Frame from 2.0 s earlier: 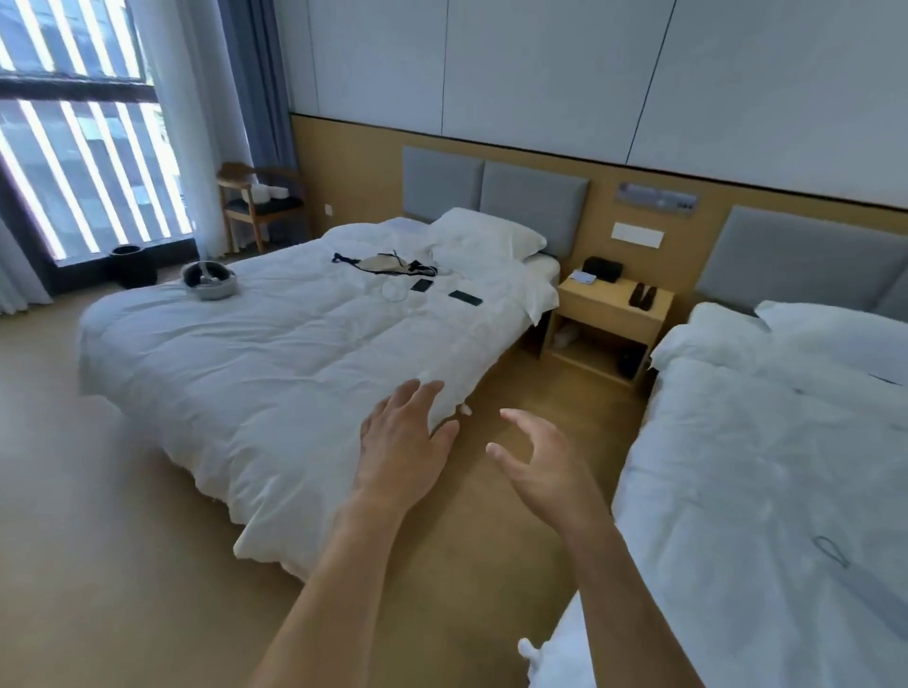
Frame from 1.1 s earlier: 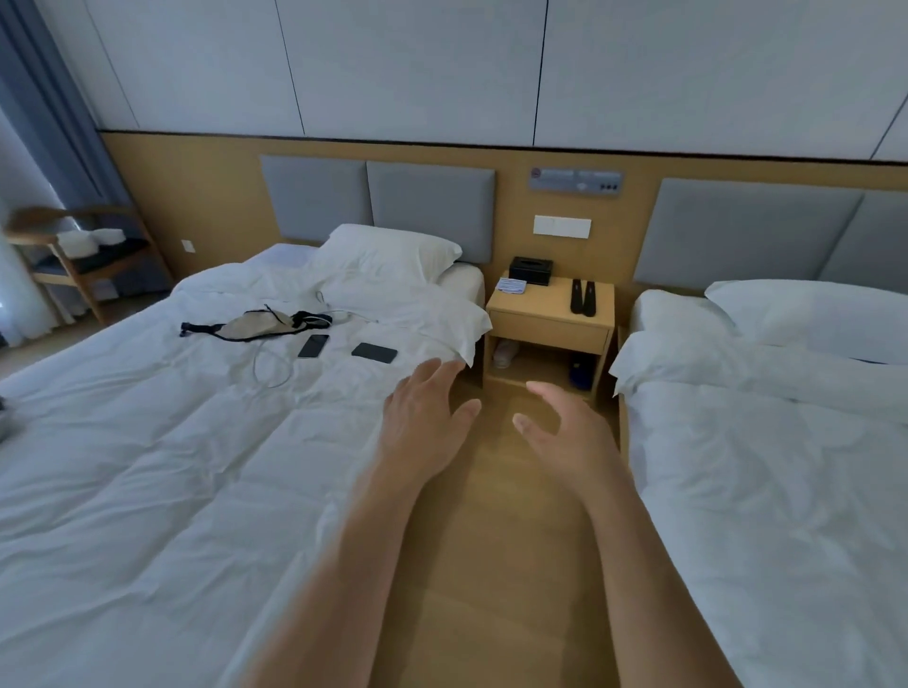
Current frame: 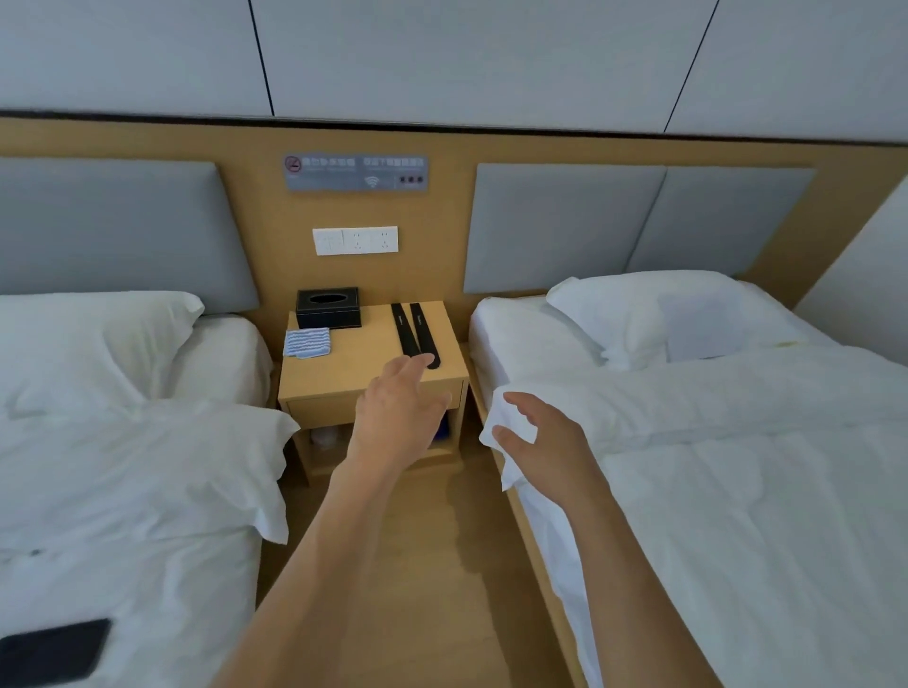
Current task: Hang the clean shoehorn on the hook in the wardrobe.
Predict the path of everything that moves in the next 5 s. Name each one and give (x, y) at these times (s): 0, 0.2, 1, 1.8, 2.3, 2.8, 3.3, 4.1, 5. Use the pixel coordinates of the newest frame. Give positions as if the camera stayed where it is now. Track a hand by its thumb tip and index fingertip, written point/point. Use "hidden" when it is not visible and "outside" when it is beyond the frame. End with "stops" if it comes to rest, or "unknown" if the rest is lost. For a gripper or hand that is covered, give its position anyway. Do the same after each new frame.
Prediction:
long black shoehorn: (404, 329) (404, 329) (404, 329) (405, 335) (406, 324) (459, 275) (532, 244) (708, 287) outside
long black shoehorn: (424, 333) (424, 333) (424, 333) (422, 328) (430, 324) (476, 284) (555, 270) (725, 314) outside
left hand: (445, 390)/(431, 347) (425, 355)/(413, 321) (404, 307)/(394, 295) (408, 341)/(397, 347) (397, 333)/(396, 335) (441, 283)/(443, 285) (507, 258)/(510, 254) (654, 303)/(667, 297) outside
right hand: (493, 421)/(503, 389) (470, 371)/(479, 350) (434, 306)/(437, 305) (428, 342)/(432, 340) (435, 337)/(434, 337) (469, 303)/(473, 299) (535, 297)/(549, 288) (665, 357)/(684, 342) outside

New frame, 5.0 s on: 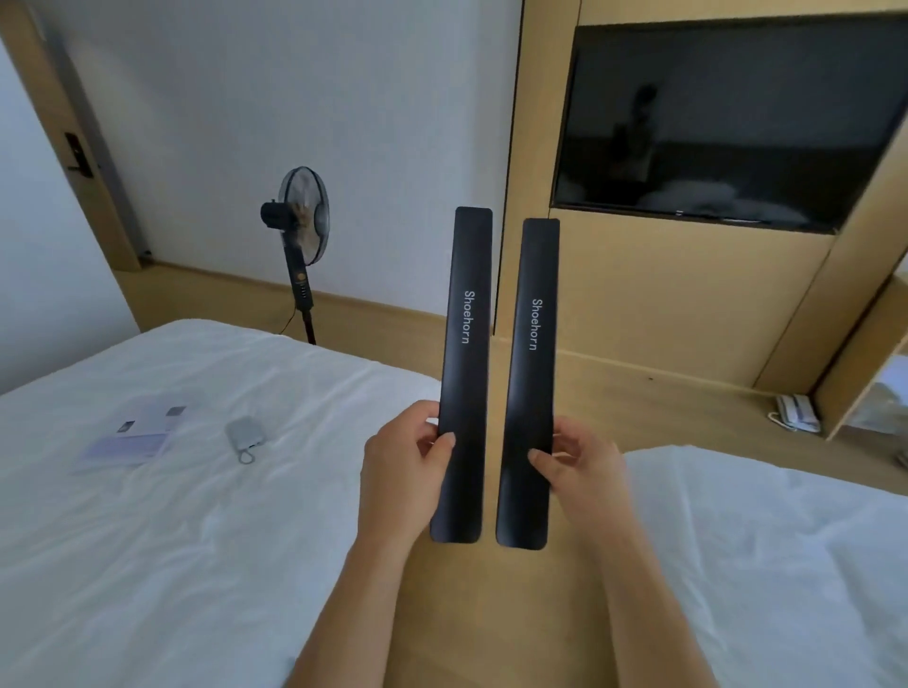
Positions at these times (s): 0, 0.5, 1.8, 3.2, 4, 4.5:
long black shoehorn: (465, 374) (598, 318) (586, 194) (480, 167) (407, 145) (359, 126)
long black shoehorn: (531, 383) (653, 328) (615, 201) (495, 167) (421, 139) (374, 127)
left hand: (452, 428)/(446, 411) (581, 363)/(579, 350) (576, 219)/(576, 213) (478, 185)/(481, 178) (410, 159)/(411, 154) (362, 141)/(362, 137)
right hand: (532, 452)/(526, 424) (645, 386)/(643, 368) (613, 234)/(610, 225) (497, 191)/(495, 185) (423, 159)/(420, 157) (378, 146)/(375, 143)

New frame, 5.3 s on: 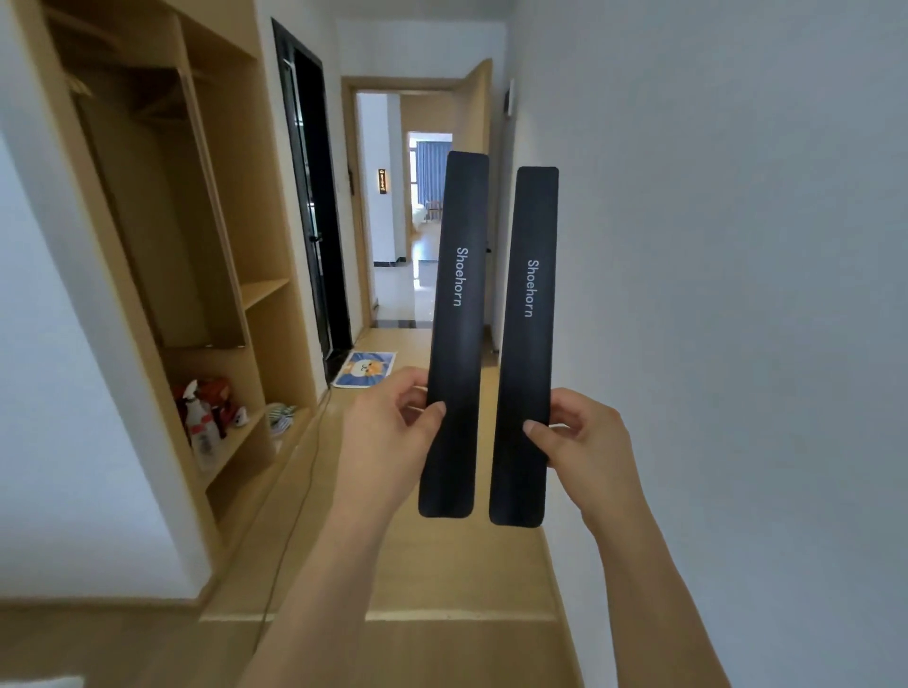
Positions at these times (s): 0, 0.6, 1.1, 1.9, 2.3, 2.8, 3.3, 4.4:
long black shoehorn: (457, 335) (436, 276) (435, 250) (397, 227) (360, 213) (312, 211) (279, 203) (204, 190)
long black shoehorn: (526, 346) (472, 282) (460, 255) (410, 229) (372, 215) (317, 216) (277, 208) (209, 193)
left hand: (443, 403)/(444, 382) (431, 310)/(433, 301) (429, 276)/(431, 269) (395, 248)/(397, 242) (359, 231)/(360, 227) (311, 231)/(311, 227) (276, 222)/(279, 215) (199, 208)/(202, 204)
right hand: (529, 423)/(521, 403) (474, 318)/(470, 307) (460, 281)/(458, 276) (414, 249)/(411, 243) (378, 236)/(374, 231) (325, 236)/(322, 231) (285, 225)/(284, 220) (215, 209)/(215, 204)

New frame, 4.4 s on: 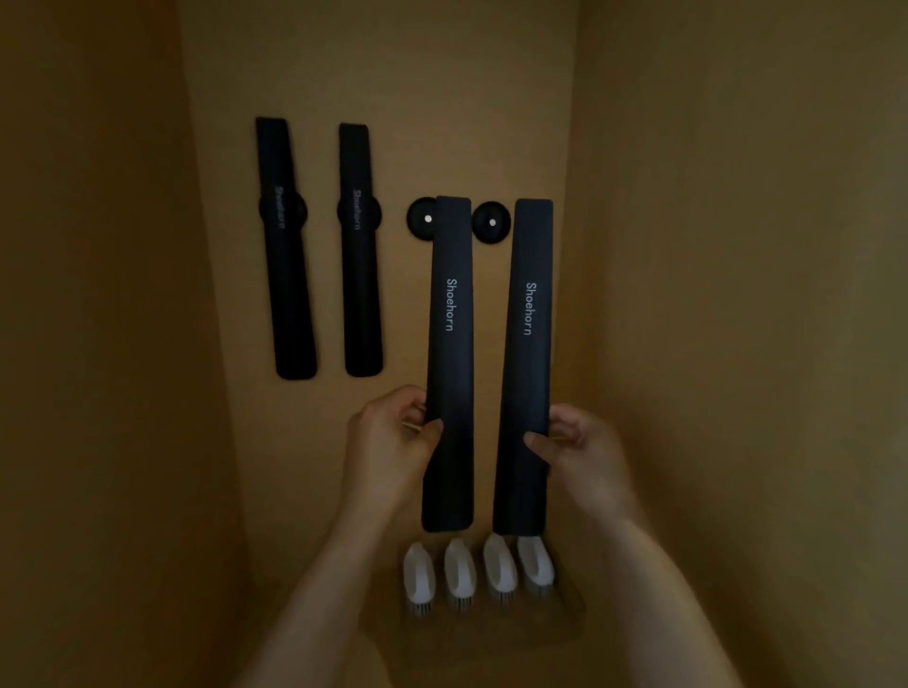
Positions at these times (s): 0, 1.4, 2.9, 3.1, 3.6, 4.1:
long black shoehorn: (450, 363) (429, 260) stops
long black shoehorn: (526, 366) (519, 295) (517, 289) (513, 288) (497, 257) (493, 259)
left hand: (439, 423)/(443, 415) (420, 281)/(412, 299) (509, 332)/(496, 340) (499, 335)/(492, 349) (482, 296)/(484, 306) (478, 299)/(478, 307)
right hand: (523, 434)/(519, 419) (518, 350)/(517, 337) (518, 344)/(515, 331) (515, 343)/(512, 330) (545, 332)/(537, 316) (547, 336)/(538, 324)

